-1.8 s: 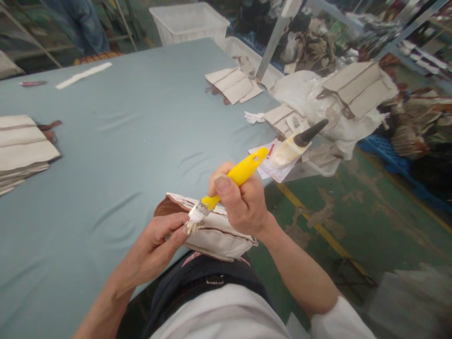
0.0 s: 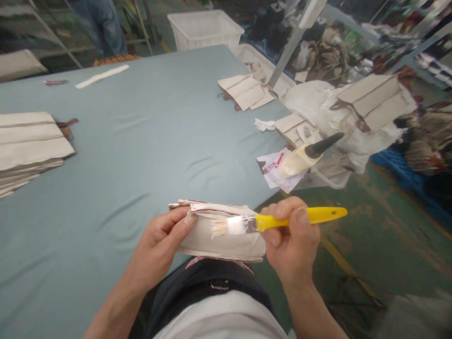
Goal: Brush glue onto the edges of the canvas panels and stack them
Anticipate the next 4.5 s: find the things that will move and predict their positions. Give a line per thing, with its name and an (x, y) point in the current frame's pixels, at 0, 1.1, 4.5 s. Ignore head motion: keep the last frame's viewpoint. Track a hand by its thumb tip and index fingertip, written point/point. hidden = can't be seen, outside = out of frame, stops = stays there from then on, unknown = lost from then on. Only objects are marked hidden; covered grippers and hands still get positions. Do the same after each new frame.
yellow-handled glue brush: (278, 220) (261, 237) (317, 191)
beige canvas panel with brown trim: (219, 233) (229, 252) (230, 199)
left hand: (196, 216)/(208, 217) (221, 234)/(226, 230) (220, 211)/(216, 212)
right hand: (293, 206)/(272, 221) (252, 237)/(240, 239) (312, 190)/(303, 186)

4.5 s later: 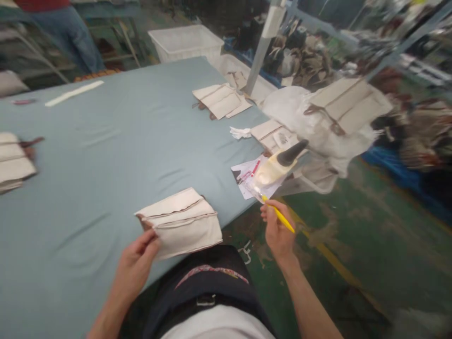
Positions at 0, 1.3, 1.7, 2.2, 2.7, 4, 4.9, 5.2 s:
yellow-handled glue brush: (273, 209) (126, 334) (163, 301) (150, 303) (170, 239) (169, 307) (172, 260) (171, 286)
beige canvas panel with brown trim: (181, 223) (128, 320) (92, 268) (112, 279) (122, 285) (119, 278) (116, 264) (117, 269)
left hand: (162, 240)/(164, 239) (98, 299)/(121, 293) (93, 316)/(105, 325) (103, 312)/(117, 313) (115, 278)/(130, 275) (93, 312)/(97, 333) (100, 300)/(109, 310) (102, 303)/(108, 318)
right hand: (267, 209)/(261, 203) outside/(132, 326) (178, 273)/(167, 293) (156, 278)/(155, 300) (168, 244)/(167, 233) (174, 278)/(163, 306) (170, 239)/(175, 262) (175, 256)/(168, 280)

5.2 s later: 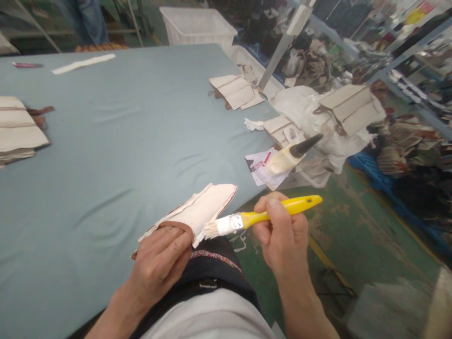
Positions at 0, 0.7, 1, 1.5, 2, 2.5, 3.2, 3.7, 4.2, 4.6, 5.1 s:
yellow-handled glue brush: (261, 217) (293, 233) (264, 248) (252, 265) (276, 242) (266, 239) (257, 207) (270, 179) (251, 216) (293, 217) (263, 192)
beige canvas panel with brown trim: (193, 215) (212, 234) (217, 246) (209, 254) (216, 254) (215, 246) (219, 229) (227, 224) (219, 229) (225, 228) (137, 182)
left hand: (185, 238)/(197, 246) (191, 224)/(192, 218) (201, 230)/(201, 227) (205, 242)/(207, 225) (201, 238)/(205, 224) (201, 226)/(205, 217) (202, 211)/(204, 210) (206, 212)/(206, 208) (205, 218)/(203, 208) (199, 225)/(197, 215) (101, 205)/(106, 199)
right hand: (265, 195)/(252, 215) (303, 229)/(279, 235) (255, 259)/(239, 255) (241, 281)/(224, 274) (264, 243)/(252, 241) (261, 247)/(245, 242) (259, 213)/(247, 211) (276, 180)/(257, 180) (258, 227)/(243, 226) (296, 228)/(275, 223) (272, 189)/(261, 194)

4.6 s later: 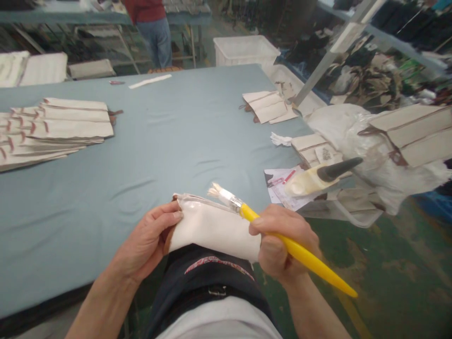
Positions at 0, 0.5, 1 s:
yellow-handled glue brush: (270, 231) (261, 204) (206, 200)
beige canvas panel with brown trim: (214, 229) (154, 171) (160, 194)
left hand: (190, 217)/(193, 210) (125, 182)/(130, 178) (144, 210)/(149, 214)
right hand: (267, 241)/(251, 232) (269, 203)/(259, 206) (206, 187)/(209, 196)

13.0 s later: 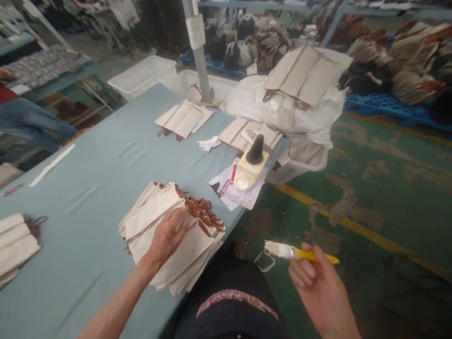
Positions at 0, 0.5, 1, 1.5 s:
yellow-handled glue brush: (300, 254) (261, 256) (238, 231) (231, 212)
left hand: (186, 219)/(189, 211) (168, 195)/(169, 193) (170, 196)/(167, 197) (165, 194)/(165, 200)
right hand: (310, 243)/(302, 249) (267, 245)/(267, 253) (241, 219)/(244, 226) (234, 200)/(237, 209)

